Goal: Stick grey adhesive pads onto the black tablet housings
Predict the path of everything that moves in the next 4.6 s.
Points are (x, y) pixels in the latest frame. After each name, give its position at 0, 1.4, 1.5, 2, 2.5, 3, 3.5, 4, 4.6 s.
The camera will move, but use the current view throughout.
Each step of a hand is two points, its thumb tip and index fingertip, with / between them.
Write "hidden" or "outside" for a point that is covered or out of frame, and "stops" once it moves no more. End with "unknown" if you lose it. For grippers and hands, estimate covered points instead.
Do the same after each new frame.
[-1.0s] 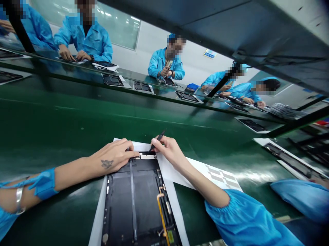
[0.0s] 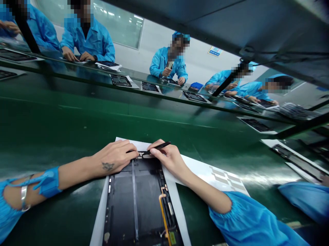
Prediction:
black tweezers: (157, 148) (165, 143) (161, 142) (159, 139) (163, 137) (169, 135) (160, 138) (157, 139) (165, 142)
left hand: (130, 154)/(136, 157) (131, 154)/(138, 157) (131, 155)/(138, 157) (131, 155)/(138, 158) (134, 157)/(138, 158) (147, 153)/(146, 158) (138, 154)/(141, 154) (137, 156)/(141, 157) (140, 155)/(141, 155)
right hand: (149, 147)/(147, 154) (160, 141)/(158, 147) (154, 142)/(154, 149) (150, 137)/(153, 145) (157, 133)/(157, 142) (165, 130)/(162, 138) (156, 134)/(155, 142) (148, 137)/(151, 148) (160, 137)/(159, 151)

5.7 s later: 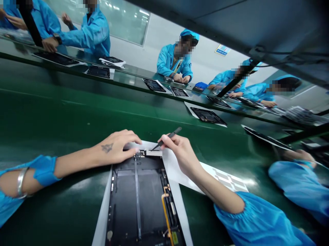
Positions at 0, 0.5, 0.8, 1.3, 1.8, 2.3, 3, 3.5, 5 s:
black tweezers: (167, 138) (163, 138) (162, 138) (162, 138) (162, 138) (162, 137) (162, 137) (161, 137) (161, 144)
left hand: (137, 146)/(142, 145) (138, 153)/(141, 156) (137, 153)/(140, 157) (137, 153)/(140, 156) (138, 153)/(141, 155) (137, 153)/(141, 155) (138, 153)/(141, 155) (137, 154)/(142, 155) (135, 154)/(142, 155)
right hand: (162, 134)/(162, 146) (156, 136)/(160, 149) (155, 136)/(160, 149) (155, 135)/(159, 148) (155, 135)/(160, 148) (154, 134)/(159, 146) (154, 134)/(159, 146) (153, 134)/(158, 146) (153, 144)/(151, 153)

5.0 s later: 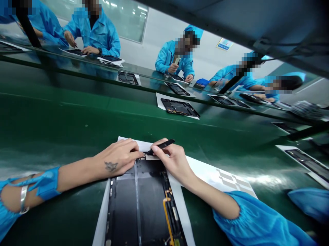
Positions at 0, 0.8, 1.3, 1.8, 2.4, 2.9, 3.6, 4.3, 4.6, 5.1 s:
black tweezers: (161, 146) (160, 150) (173, 144) (177, 146) (176, 147) (180, 143) (166, 143) (155, 155) (148, 158) (155, 158)
left hand: (134, 157)/(142, 157) (133, 156)/(141, 157) (133, 157)/(144, 157) (133, 156)/(149, 158) (133, 157)/(148, 159) (133, 157)/(149, 157) (131, 159)/(143, 160) stops
right hand: (152, 146)/(151, 155) (152, 150)/(148, 154) (165, 142)/(162, 150) (171, 143)/(168, 151) (171, 143)/(168, 151) (174, 140)/(170, 147) (156, 146)/(155, 149) (157, 152)/(152, 159) (151, 157)/(151, 161) (161, 157)/(161, 161)

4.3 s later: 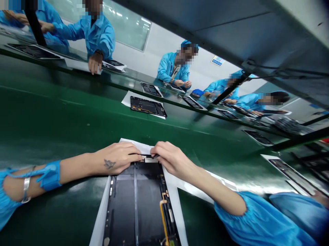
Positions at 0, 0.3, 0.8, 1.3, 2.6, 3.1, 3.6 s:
black tweezers: (153, 156) (146, 159) (152, 159) (167, 169) (157, 159) (196, 157) (192, 163)
black tablet housing on white sheet: (139, 205) (139, 205) (139, 205) (139, 205) (135, 195) (161, 135) (158, 104)
black tablet housing on white sheet: (148, 107) (148, 107) (148, 107) (148, 107) (148, 107) (148, 107) (116, 95)
left hand: (132, 159)/(142, 161) (133, 160)/(141, 162) (131, 161)/(142, 162) (132, 160)/(143, 162) (137, 145)/(132, 149) (146, 95)/(142, 100) (128, 90)/(123, 85)
right hand: (156, 153)/(150, 159) (150, 157)/(148, 162) (158, 159)/(158, 163) (164, 167)/(156, 166) (156, 158)/(147, 154) (193, 150)/(185, 145) (191, 155)/(183, 152)

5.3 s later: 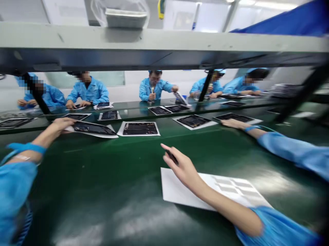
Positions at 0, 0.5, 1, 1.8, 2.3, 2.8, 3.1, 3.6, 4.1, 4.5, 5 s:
black tweezers: (172, 157) (238, 158) (261, 178) (244, 174) (278, 168) (154, 158) (150, 159) (150, 159) (150, 159) (150, 160) (147, 167)
black tablet housing on white sheet: (94, 128) (108, 151) (148, 214) (148, 214) (148, 214) (151, 244) (150, 236) stops
grey adhesive pad: hidden hidden (232, 187) (232, 188) (243, 173) (146, 175) (146, 175) (147, 177) stops
right hand: (165, 155)/(158, 147) (228, 155)/(214, 152) (256, 176)/(245, 179) (239, 172)/(236, 179) (272, 163)/(259, 167) (147, 157)/(150, 163) (143, 158)/(149, 167) (143, 160)/(148, 167) (143, 160)/(148, 167) (143, 161)/(149, 169) (140, 170)/(141, 176)

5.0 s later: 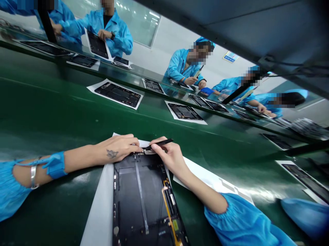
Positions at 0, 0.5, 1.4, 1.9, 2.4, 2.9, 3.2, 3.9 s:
black tweezers: (159, 143) (158, 147) (172, 141) (170, 140) (145, 150) (153, 148) (154, 162) (154, 153)
left hand: (131, 149)/(141, 153) (132, 149)/(140, 153) (131, 148)/(147, 153) (137, 150)/(152, 150) (132, 150)/(136, 153) (134, 152)/(138, 155) stops
right hand: (151, 143)/(148, 149) (151, 147)/(147, 151) (166, 138)/(163, 144) (169, 135)/(164, 140) (148, 150)/(146, 154) (157, 149)/(156, 153) (155, 160)/(146, 157) (154, 151)/(143, 152)

